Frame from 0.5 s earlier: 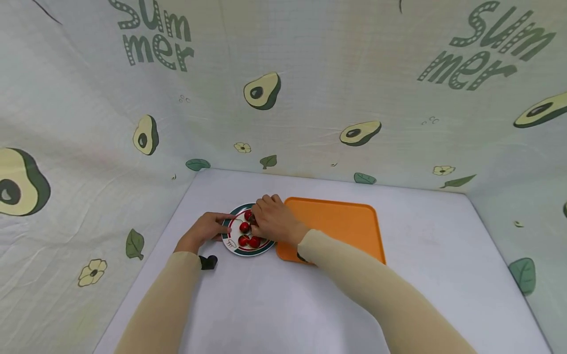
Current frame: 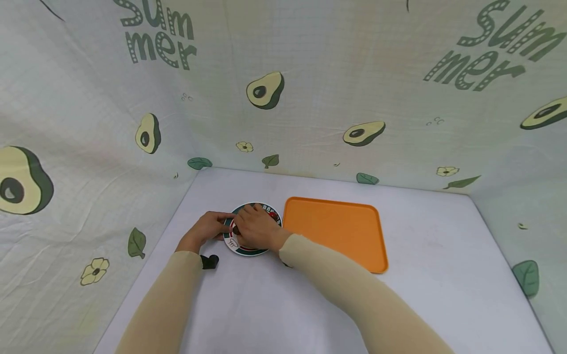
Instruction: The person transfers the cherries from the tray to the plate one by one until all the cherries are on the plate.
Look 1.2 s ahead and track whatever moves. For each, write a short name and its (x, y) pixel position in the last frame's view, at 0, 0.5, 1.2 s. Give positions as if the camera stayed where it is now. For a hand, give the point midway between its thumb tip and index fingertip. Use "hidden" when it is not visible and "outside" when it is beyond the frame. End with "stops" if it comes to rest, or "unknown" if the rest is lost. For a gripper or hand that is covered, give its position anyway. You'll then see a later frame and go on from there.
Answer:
right hand: (238, 229) (234, 234) (253, 228)

